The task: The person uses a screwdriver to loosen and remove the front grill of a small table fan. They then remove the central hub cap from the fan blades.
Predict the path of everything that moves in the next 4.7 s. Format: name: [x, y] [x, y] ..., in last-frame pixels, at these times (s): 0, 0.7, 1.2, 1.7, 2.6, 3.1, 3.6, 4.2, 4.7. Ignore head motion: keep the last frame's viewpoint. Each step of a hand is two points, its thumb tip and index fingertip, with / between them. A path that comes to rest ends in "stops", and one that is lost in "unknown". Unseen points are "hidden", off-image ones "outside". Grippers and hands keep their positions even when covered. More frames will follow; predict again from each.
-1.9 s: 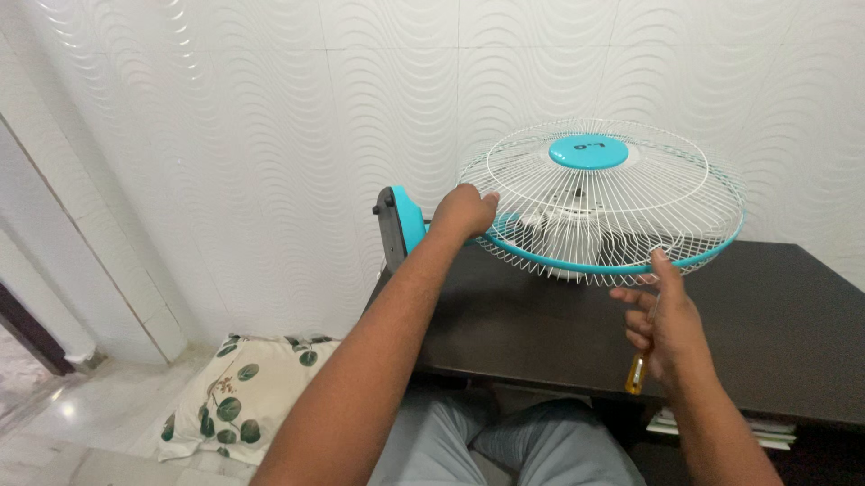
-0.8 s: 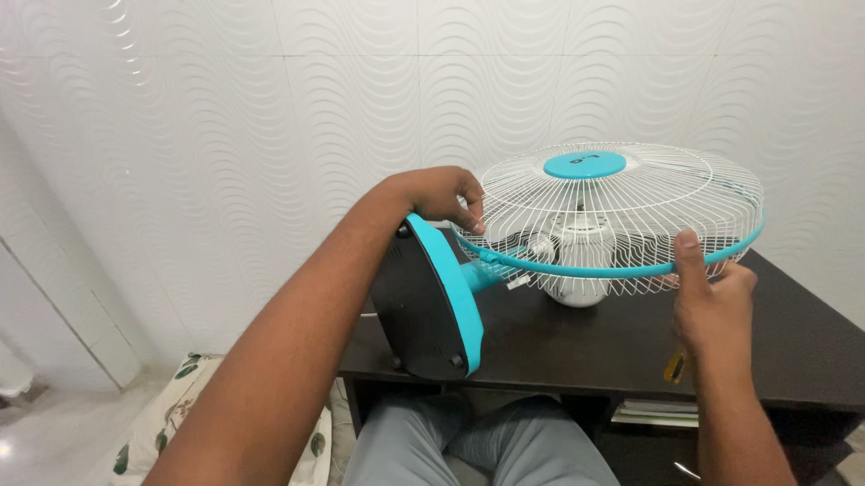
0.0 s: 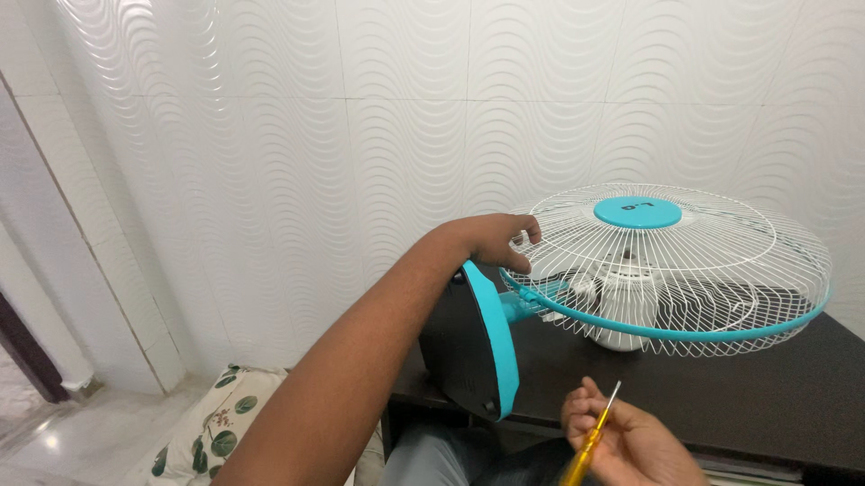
yellow-handled screwdriver: [592, 439] [525, 438] [559, 324] [568, 311] [569, 309] [567, 310] [567, 308] [558, 311] [556, 314]
left hand: [523, 274]/[533, 241] [520, 264]/[523, 230] [514, 262]/[515, 240] [512, 266]/[521, 232] [514, 267]/[528, 227] [516, 269]/[503, 250] [516, 280]/[500, 253] [524, 278]/[508, 261] [519, 277]/[507, 263]
right hand: [591, 397]/[574, 384] [543, 458]/[544, 431] [552, 327]/[562, 310] [559, 311]/[567, 302] [558, 311]/[568, 299] [557, 313]/[565, 299] [558, 313]/[567, 301] [549, 307]/[563, 312] [548, 318]/[559, 314]

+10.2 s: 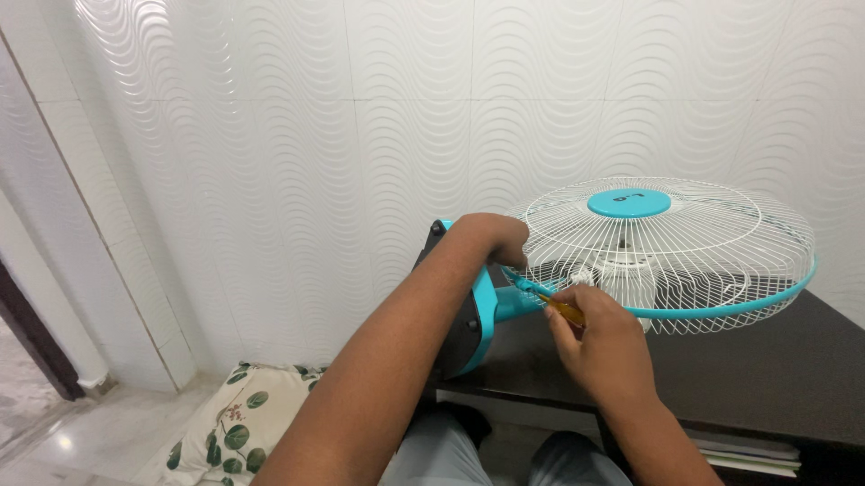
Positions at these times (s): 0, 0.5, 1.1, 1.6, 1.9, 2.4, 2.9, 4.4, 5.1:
right hand: [546, 313]/[559, 300] [551, 307]/[562, 305] [556, 302]/[566, 319] [553, 308]/[560, 305] [555, 302]/[571, 317] [550, 304]/[569, 308] [549, 310]/[562, 301] [555, 306]/[568, 310] [561, 300]/[572, 305]

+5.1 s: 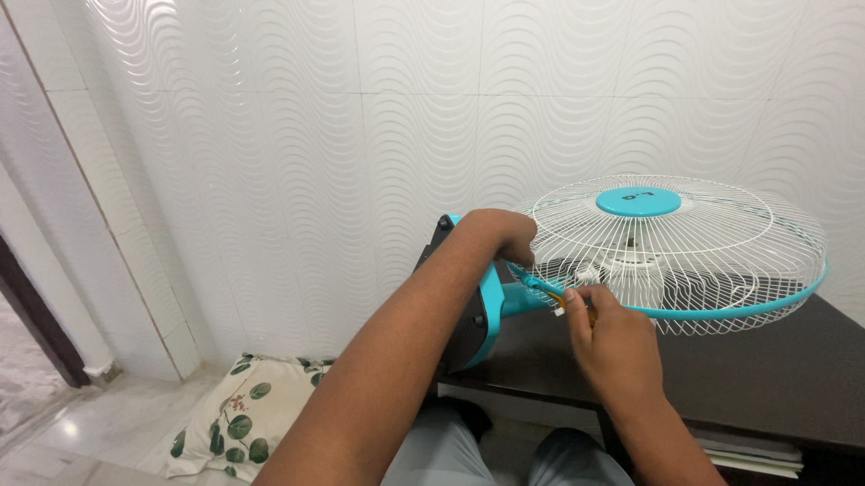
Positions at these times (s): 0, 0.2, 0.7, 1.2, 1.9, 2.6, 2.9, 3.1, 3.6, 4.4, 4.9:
right hand: [567, 298]/[577, 304] [559, 303]/[570, 305] [562, 300]/[573, 316] [554, 314]/[559, 303] [562, 300]/[567, 306] [553, 306]/[567, 308] [555, 310]/[563, 302] [552, 307]/[568, 306] [552, 310]/[563, 301] stops

